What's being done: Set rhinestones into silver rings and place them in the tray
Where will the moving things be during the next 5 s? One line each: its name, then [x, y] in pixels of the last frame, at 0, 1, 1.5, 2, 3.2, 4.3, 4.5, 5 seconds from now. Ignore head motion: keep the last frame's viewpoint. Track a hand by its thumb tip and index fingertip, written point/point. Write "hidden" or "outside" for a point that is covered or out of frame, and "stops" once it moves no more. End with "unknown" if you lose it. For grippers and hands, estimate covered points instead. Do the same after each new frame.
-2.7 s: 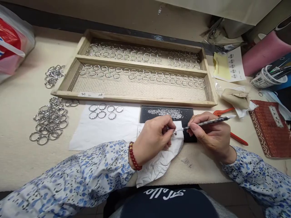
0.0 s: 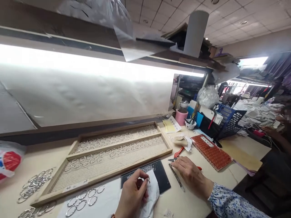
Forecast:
smartphone in red case: hidden hidden hidden [228, 139] [210, 145] [211, 149] stops
left hand: [151, 177]/[147, 180] [147, 183]/[149, 182] [147, 183]/[152, 181] [150, 183]/[153, 181] [150, 182]/[153, 179] [149, 183]/[152, 179] stops

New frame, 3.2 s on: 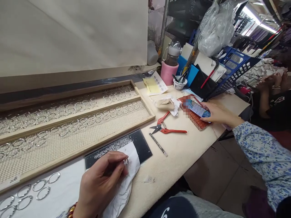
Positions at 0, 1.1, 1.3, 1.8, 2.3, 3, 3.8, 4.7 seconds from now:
smartphone in red case: [196, 108] [198, 113] [199, 115] [198, 115] [196, 114] [193, 109] stops
right hand: [200, 118]/[199, 105] [190, 122]/[200, 107] [193, 125]/[202, 109] [196, 128]/[202, 109] [196, 126]/[200, 107] [204, 111]/[197, 108] [203, 114]/[195, 109] [207, 118]/[198, 115]

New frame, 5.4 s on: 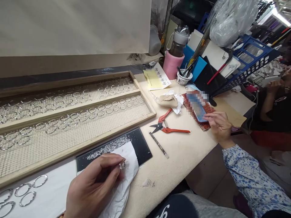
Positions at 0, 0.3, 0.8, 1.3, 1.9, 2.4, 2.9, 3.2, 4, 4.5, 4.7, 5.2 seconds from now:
silver ring: [122, 165] [122, 165] [122, 165] [122, 165] [122, 165] [122, 165] [122, 165] [122, 165] [123, 165] [119, 166] [118, 166] [114, 164]
left hand: [118, 167]/[121, 163] [118, 167]/[120, 163] [119, 167]/[121, 163] [119, 167]/[120, 163] [118, 168]/[120, 164] [119, 167]/[121, 162] [119, 167]/[120, 163] [119, 167]/[121, 163] [119, 167]/[121, 163] [115, 169]/[117, 164] [114, 168]/[116, 163] [111, 165]/[111, 161]
right hand: [211, 118]/[204, 118] [207, 114]/[200, 111] [195, 118]/[204, 104] [201, 114]/[206, 102] [224, 119]/[210, 116] [215, 120]/[206, 116] [215, 111]/[207, 106] [216, 111]/[207, 109] [216, 117]/[208, 114] [214, 103]/[206, 102] [213, 101]/[205, 100] [212, 100]/[203, 99]

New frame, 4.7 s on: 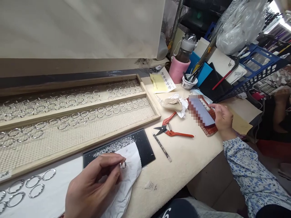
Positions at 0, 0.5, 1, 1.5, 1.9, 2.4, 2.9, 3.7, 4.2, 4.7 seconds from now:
left hand: [119, 167]/[121, 162] [117, 164]/[116, 160] [115, 164]/[115, 160] [117, 163]/[116, 160] [115, 164]/[116, 161] [116, 163]/[117, 160] stops
right hand: [218, 106]/[210, 105] [217, 105]/[208, 104] [216, 106]/[206, 105] [207, 104]/[199, 102] [206, 104]/[199, 101] [212, 106]/[206, 104] [212, 108]/[206, 106] [223, 118]/[212, 118] [223, 118]/[213, 118] [217, 117]/[215, 114]

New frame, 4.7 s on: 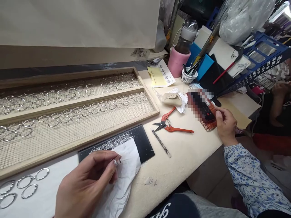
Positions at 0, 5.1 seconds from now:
smartphone in red case: [202, 107] [220, 110]
right hand: [217, 112]/[215, 108] [231, 115]/[208, 110]

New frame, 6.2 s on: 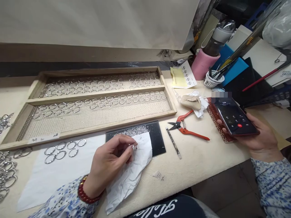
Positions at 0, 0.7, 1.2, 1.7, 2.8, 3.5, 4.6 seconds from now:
silver ring: [135, 147] [135, 146] [134, 147] [134, 147] [131, 144] [136, 150] [141, 144]
rhinestone picker pencil: [174, 144] [174, 144] [174, 144] [174, 144] [188, 141] [171, 128] [166, 140]
smartphone in red case: [233, 116] [229, 114] [229, 113] [225, 109] stops
left hand: [133, 147]/[135, 145] [132, 147]/[135, 144] [133, 147]/[135, 145] [132, 148]/[134, 146] [130, 145]/[130, 144] [133, 149]/[136, 150] [141, 143]/[140, 144]
right hand: [245, 111]/[225, 111] [235, 119]/[233, 111] [237, 115]/[234, 110] [241, 115]/[240, 107] [176, 138]/[175, 135] [165, 131]/[163, 130] [157, 142]/[149, 138]

